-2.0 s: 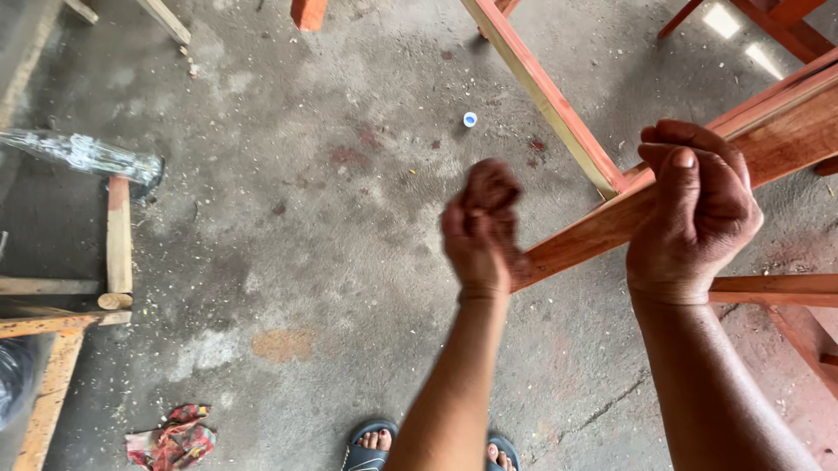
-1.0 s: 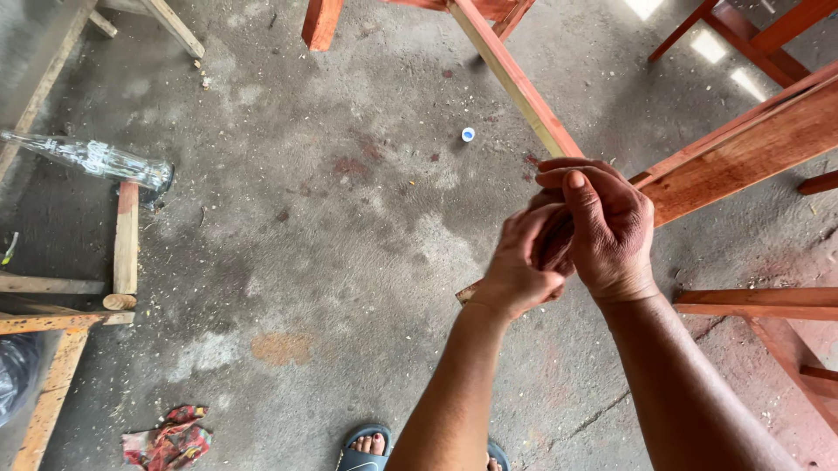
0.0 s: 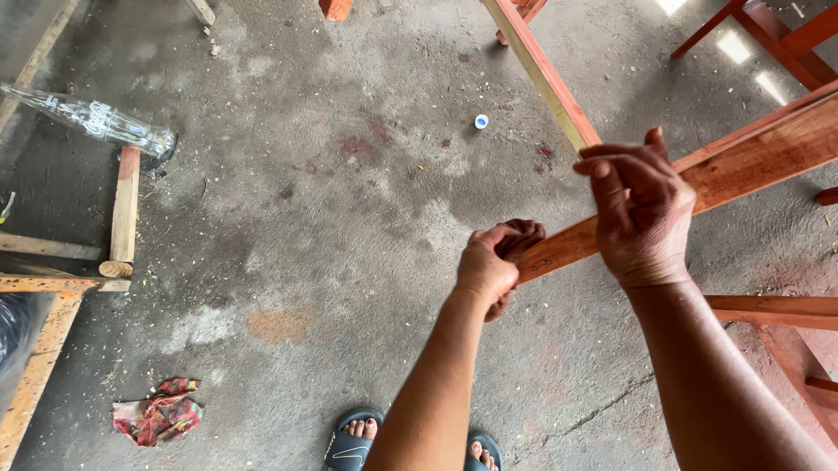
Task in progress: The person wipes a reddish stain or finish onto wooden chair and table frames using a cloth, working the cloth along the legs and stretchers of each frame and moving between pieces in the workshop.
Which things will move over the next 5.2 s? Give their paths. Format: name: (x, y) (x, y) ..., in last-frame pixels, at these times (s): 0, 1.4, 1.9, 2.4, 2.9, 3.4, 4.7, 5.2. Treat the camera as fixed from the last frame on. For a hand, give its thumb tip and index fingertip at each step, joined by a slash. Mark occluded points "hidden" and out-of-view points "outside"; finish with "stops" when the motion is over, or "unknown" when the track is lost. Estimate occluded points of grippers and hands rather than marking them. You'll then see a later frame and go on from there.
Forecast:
reddish-brown staining cloth: (513, 255) (480, 269) (476, 270) (474, 288) (471, 280) (478, 270) (520, 293) (502, 299)
left hand: (509, 276)/(520, 243) (489, 288)/(477, 266) (488, 285)/(474, 273) (461, 269)/(463, 272) (480, 298)/(473, 282) (490, 283)/(489, 276) (514, 284)/(503, 267) (487, 276)/(484, 272)
right hand: (594, 154)/(582, 168) (588, 164)/(582, 174) (572, 178)/(568, 184) (566, 180)/(564, 187) (578, 173)/(578, 180) stops

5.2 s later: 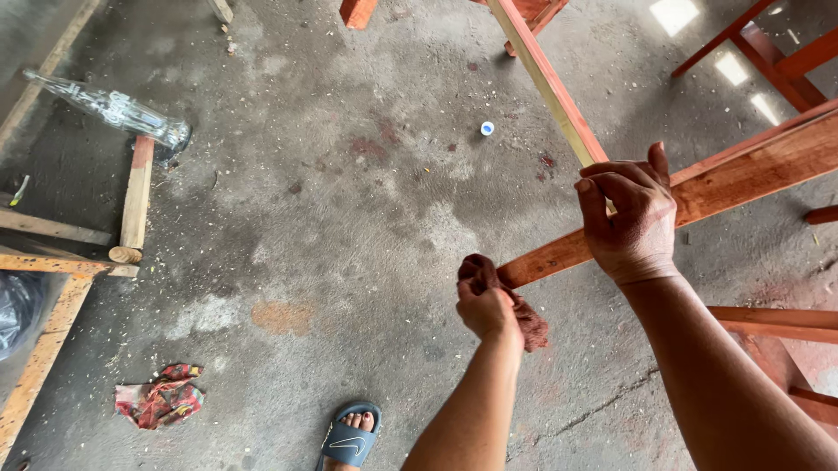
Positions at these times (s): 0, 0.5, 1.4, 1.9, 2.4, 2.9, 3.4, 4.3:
reddish-brown staining cloth: (504, 298) (543, 253) (508, 305) (501, 316) (496, 299) (495, 308) (495, 293) outside
left hand: (490, 275)/(488, 272) (549, 269)/(539, 246) (503, 301)/(488, 277) (497, 297)/(495, 300) (491, 293)/(487, 284) (492, 296)/(494, 290) (485, 279)/(480, 275) outside
right hand: (587, 179)/(585, 185) (594, 179)/(590, 186) (585, 181)/(584, 193) (586, 179)/(585, 192) (583, 183)/(580, 190) (583, 183)/(581, 195) (582, 182)/(580, 191) outside

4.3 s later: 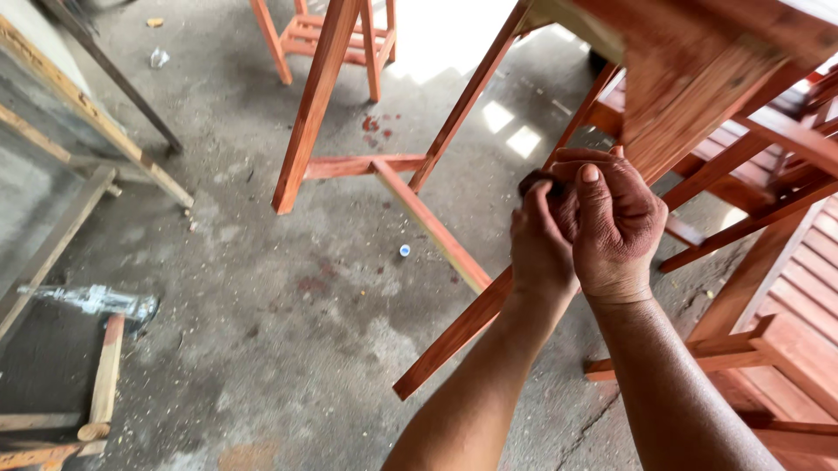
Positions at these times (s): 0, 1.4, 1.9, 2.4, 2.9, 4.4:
reddish-brown staining cloth: (550, 196) (636, 179) (612, 185) (616, 230) (614, 207) (501, 305)
left hand: (588, 215)/(550, 180) (627, 135)/(619, 119) (617, 140)/(613, 130) (640, 203)/(641, 171) (633, 202)/(641, 175) (510, 299)/(512, 276)
right hand: (589, 162)/(564, 165) (756, 76)/(714, 87) (781, 64)/(735, 75) (704, 87)/(665, 98) (642, 119)/(612, 132) (509, 221)/(507, 226)

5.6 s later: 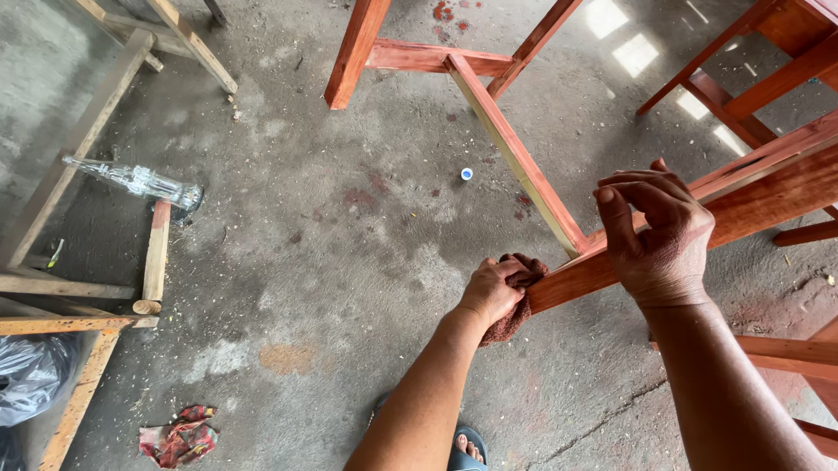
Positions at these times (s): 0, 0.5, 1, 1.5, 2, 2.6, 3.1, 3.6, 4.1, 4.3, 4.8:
reddish-brown staining cloth: (516, 293) (504, 307) (508, 291) (480, 328) (518, 295) (464, 334) (516, 311) (476, 328) (481, 329) (482, 330) (494, 316)
left hand: (523, 291)/(527, 271) (506, 304)/(515, 285) (511, 274)/(489, 264) (482, 289)/(471, 298) (529, 284)/(521, 263) (456, 304)/(464, 308) (521, 284)/(516, 272) (473, 299)/(475, 300) (489, 298)/(488, 295) (485, 302)/(484, 303) (501, 304)/(506, 310)
right hand: (603, 184)/(604, 191) (538, 229)/(539, 237) (535, 231)/(538, 239) (536, 229)/(540, 239) (534, 228)/(538, 236) (550, 227)/(552, 237) (550, 226)/(554, 240) (548, 229)/(553, 241) stops

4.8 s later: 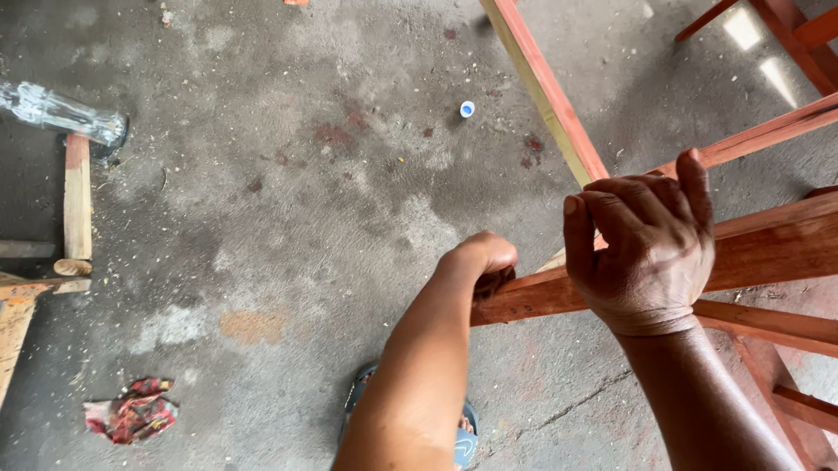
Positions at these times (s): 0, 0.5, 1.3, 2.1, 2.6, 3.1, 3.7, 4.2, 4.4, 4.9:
reddish-brown staining cloth: (492, 281) (484, 291) (523, 277) (515, 268) (507, 273) (511, 271) (483, 281) (610, 233) (740, 180) outside
left hand: (502, 269)/(507, 274) (505, 274)/(504, 277) (564, 239)/(550, 249) (580, 227)/(574, 237) (534, 241)/(530, 252) (529, 249)/(531, 258) (477, 249)/(478, 253) (606, 166)/(607, 174) (754, 98)/(748, 114) outside
right hand: (582, 194)/(589, 211) (584, 191)/(592, 209) (572, 196)/(581, 211) (562, 201)/(570, 213) (546, 207)/(555, 218) (559, 196)/(568, 208) (560, 202)/(562, 196) (806, 82)/(803, 41) outside unknown

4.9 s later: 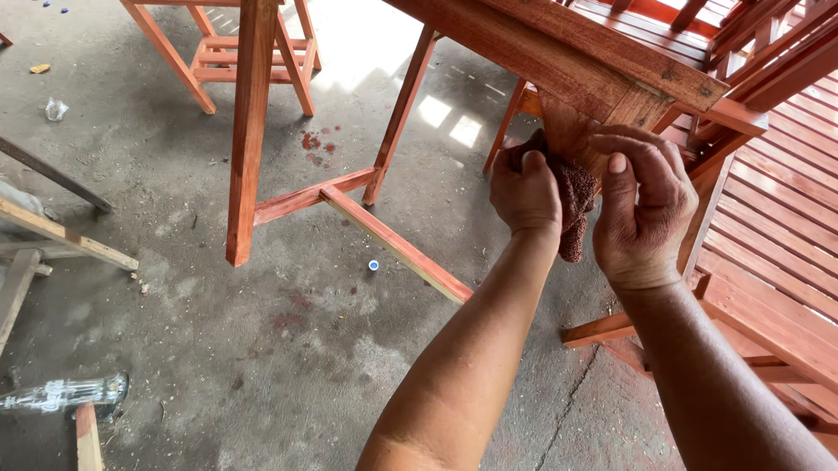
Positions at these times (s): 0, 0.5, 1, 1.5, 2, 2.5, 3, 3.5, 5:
reddish-brown staining cloth: (566, 194) (554, 205) (508, 189) (462, 289) (428, 340) (408, 391) (390, 421) (365, 319) (383, 258)
left hand: (527, 154)/(530, 145) (548, 167)/(533, 143) (526, 182)/(500, 170) (458, 285)/(439, 270) (431, 339)/(411, 327) (399, 385)/(381, 378) (365, 422)/(360, 419) (355, 313)/(342, 299) (380, 244)/(382, 241)
right hand: (617, 149)/(601, 146) (606, 96)/(581, 104) (507, 141)/(491, 144) (444, 240)/(434, 237) (397, 308)/(390, 308) (391, 340)/(388, 336) (398, 332)/(396, 330) (349, 332)/(355, 297) (370, 279)/(399, 245)

